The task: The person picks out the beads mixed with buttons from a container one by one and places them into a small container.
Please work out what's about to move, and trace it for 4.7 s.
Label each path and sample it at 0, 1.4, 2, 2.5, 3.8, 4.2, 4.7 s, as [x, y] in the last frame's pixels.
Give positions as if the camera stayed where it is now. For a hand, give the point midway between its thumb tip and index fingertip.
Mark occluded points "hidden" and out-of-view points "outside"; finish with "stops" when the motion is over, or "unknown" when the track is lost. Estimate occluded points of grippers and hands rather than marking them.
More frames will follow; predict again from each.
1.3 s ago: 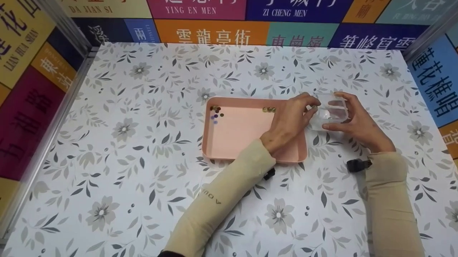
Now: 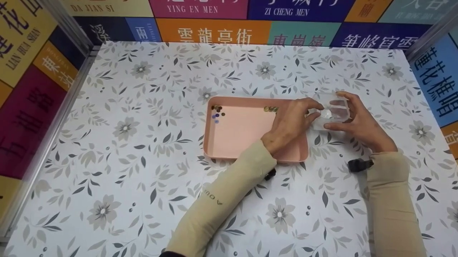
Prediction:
left hand: [324, 108] [310, 104] [302, 103] [301, 107] [297, 115] stops

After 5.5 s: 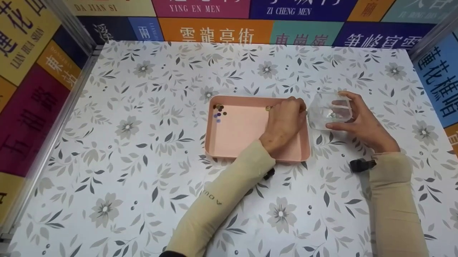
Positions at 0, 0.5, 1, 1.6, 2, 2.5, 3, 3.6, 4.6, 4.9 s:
left hand: [308, 108] [319, 103] [324, 104] [326, 105] [326, 107] [326, 108] [325, 110] [322, 108] [305, 104] [302, 106]

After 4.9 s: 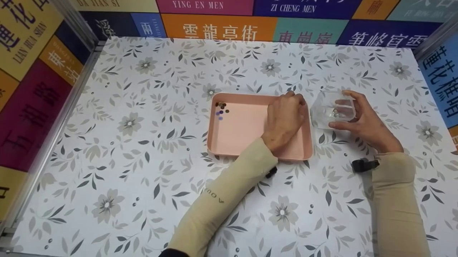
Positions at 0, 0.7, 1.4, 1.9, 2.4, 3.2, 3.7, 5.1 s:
left hand: [305, 104] [294, 106] [290, 109] [289, 110] [291, 114] [307, 103] [312, 101] [328, 104]

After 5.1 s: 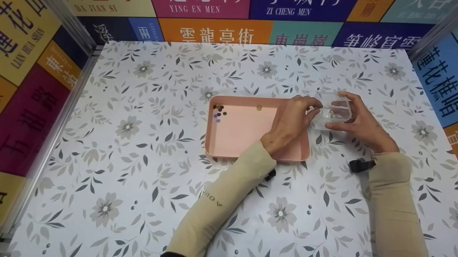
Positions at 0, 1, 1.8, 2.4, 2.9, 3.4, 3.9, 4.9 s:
left hand: [324, 105] [327, 107] [326, 110] [322, 109] [304, 105] [300, 111] [299, 117] [300, 121]

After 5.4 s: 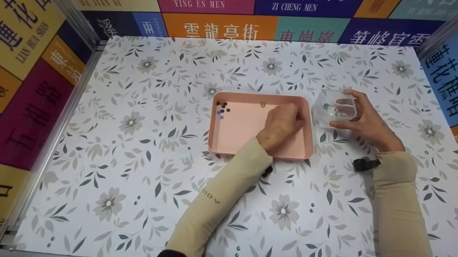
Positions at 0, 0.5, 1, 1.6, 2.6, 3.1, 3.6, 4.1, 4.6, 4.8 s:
left hand: [305, 118] [307, 115] [310, 108] [318, 104] [328, 105] [329, 106] [327, 107] [325, 107] [314, 100] [309, 98]

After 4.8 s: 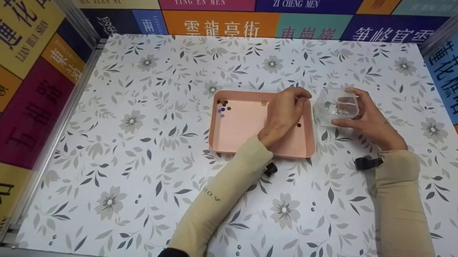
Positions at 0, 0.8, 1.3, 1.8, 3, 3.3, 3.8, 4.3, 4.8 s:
left hand: [310, 96] [306, 105] [306, 110] [305, 110] [306, 110] [311, 105] [314, 101] [319, 100] [324, 101]

